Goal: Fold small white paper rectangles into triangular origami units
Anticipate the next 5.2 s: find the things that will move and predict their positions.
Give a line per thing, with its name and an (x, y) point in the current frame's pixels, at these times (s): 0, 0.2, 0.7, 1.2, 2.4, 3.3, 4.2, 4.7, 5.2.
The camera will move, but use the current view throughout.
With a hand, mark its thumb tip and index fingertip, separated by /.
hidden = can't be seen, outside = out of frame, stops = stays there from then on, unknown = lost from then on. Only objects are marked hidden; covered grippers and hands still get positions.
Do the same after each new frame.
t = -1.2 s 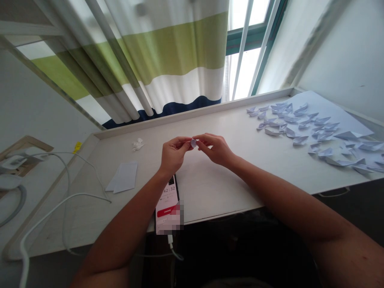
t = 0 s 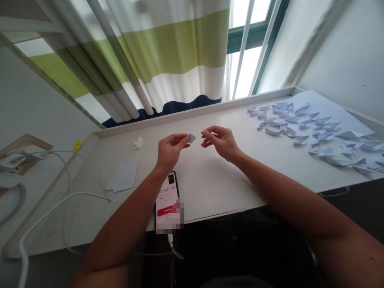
small folded white paper boat: (191, 138) (196, 145) (197, 148) (197, 139) (200, 141) (216, 127) (282, 144) (256, 112) (256, 113)
left hand: (192, 137)/(190, 136) (197, 142)/(195, 140) (200, 145)/(198, 143) (194, 137)/(191, 140) (201, 144)/(194, 139) (218, 129)/(210, 130) (283, 147)/(279, 142) (255, 114)/(255, 118) (253, 120)/(254, 117)
right hand: (200, 133)/(201, 137) (195, 142)/(197, 143) (193, 145)/(197, 148) (201, 131)/(205, 135) (198, 144)/(205, 140) (213, 127)/(212, 125) (283, 144)/(283, 147) (258, 115)/(260, 116) (260, 110)/(257, 115)

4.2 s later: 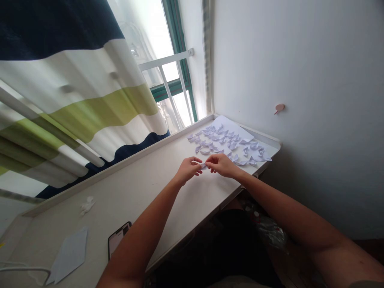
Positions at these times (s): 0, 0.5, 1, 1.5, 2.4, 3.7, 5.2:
small folded white paper boat: (204, 166) (190, 142) (191, 142) hidden hidden hidden hidden
small white paper rectangle: (71, 254) (71, 254) (71, 254) (81, 238) (99, 209) (140, 187) (139, 184)
left hand: (205, 168)/(202, 165) (189, 144)/(191, 146) (190, 148)/(191, 145) (78, 224)/(85, 216) (83, 222)/(88, 215) (137, 190)/(137, 179) (138, 190)/(141, 192)
right hand: (204, 166)/(206, 168) (193, 143)/(194, 144) (193, 140)/(193, 143) (103, 219)/(98, 220) (91, 202)/(92, 205) (135, 189)/(142, 187) (132, 185)/(144, 185)

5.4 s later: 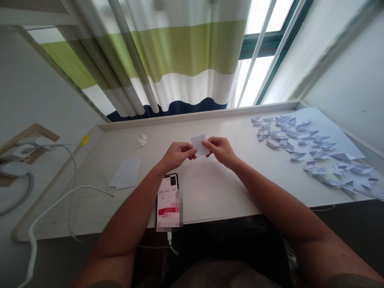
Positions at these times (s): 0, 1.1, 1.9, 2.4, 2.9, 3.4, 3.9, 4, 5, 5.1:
small white paper rectangle: (200, 145) (199, 144) (199, 150) (199, 151) (199, 154) (201, 156) (198, 151) stops
left hand: (200, 151)/(198, 154) (202, 151)/(201, 151) (194, 142)/(200, 147) (202, 153)/(201, 145) (203, 151)/(200, 151) (206, 154)/(200, 155) (201, 148)/(200, 150) stops
right hand: (201, 141)/(204, 148) (200, 143)/(206, 160) (205, 145)/(203, 147) (201, 146)/(201, 152) (198, 149)/(201, 154) (199, 149)/(202, 157) (201, 155)/(196, 148) stops

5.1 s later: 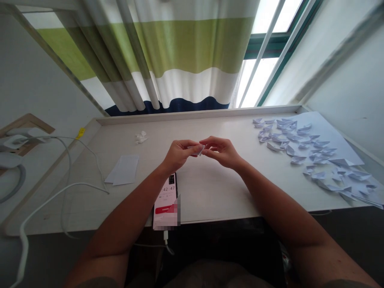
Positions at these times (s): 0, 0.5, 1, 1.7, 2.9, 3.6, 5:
small white paper rectangle: (199, 150) (204, 148) (203, 153) (203, 152) (203, 152) (203, 149) (204, 141)
right hand: (200, 152)/(198, 145) (204, 145)/(200, 141) (203, 148)/(205, 147) (204, 148)/(202, 147) (201, 146)/(203, 149) (198, 149)/(201, 153) (203, 148)/(197, 149)

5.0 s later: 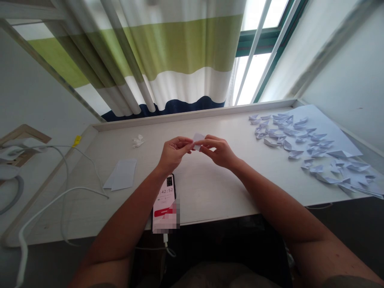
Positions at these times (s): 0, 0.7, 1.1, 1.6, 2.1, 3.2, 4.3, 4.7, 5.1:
left hand: (198, 145)/(194, 142) (201, 150)/(195, 146) (203, 150)/(196, 147) (201, 150)/(195, 145) (202, 149)/(199, 150) (201, 152)/(196, 154) (196, 144)/(196, 142) stops
right hand: (197, 148)/(193, 149) (196, 146)/(201, 144) (196, 147)/(201, 140) (197, 144)/(200, 145) (196, 146)/(200, 151) (196, 148)/(197, 139) (194, 151)/(194, 145) (195, 147)/(197, 138) (196, 146)/(197, 145)

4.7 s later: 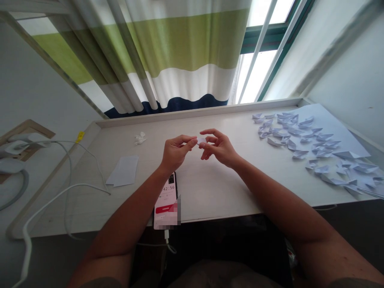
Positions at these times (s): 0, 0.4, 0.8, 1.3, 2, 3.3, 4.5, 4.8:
small white paper rectangle: (201, 142) (202, 142) (202, 142) (200, 143) (199, 146) (197, 142) (198, 153) (195, 149)
left hand: (199, 141)/(199, 138) (198, 140)/(200, 139) (199, 140)/(201, 144) (201, 142)/(200, 144) (196, 143)/(198, 142) (198, 140)/(196, 139) (201, 143)/(197, 148) (197, 140)/(192, 145)
right hand: (198, 145)/(199, 135) (199, 144)/(200, 143) (199, 144)/(201, 144) (196, 147)/(198, 144) (199, 143)/(198, 146) (196, 149)/(193, 143) (197, 145)/(199, 149) (197, 157)/(192, 151)

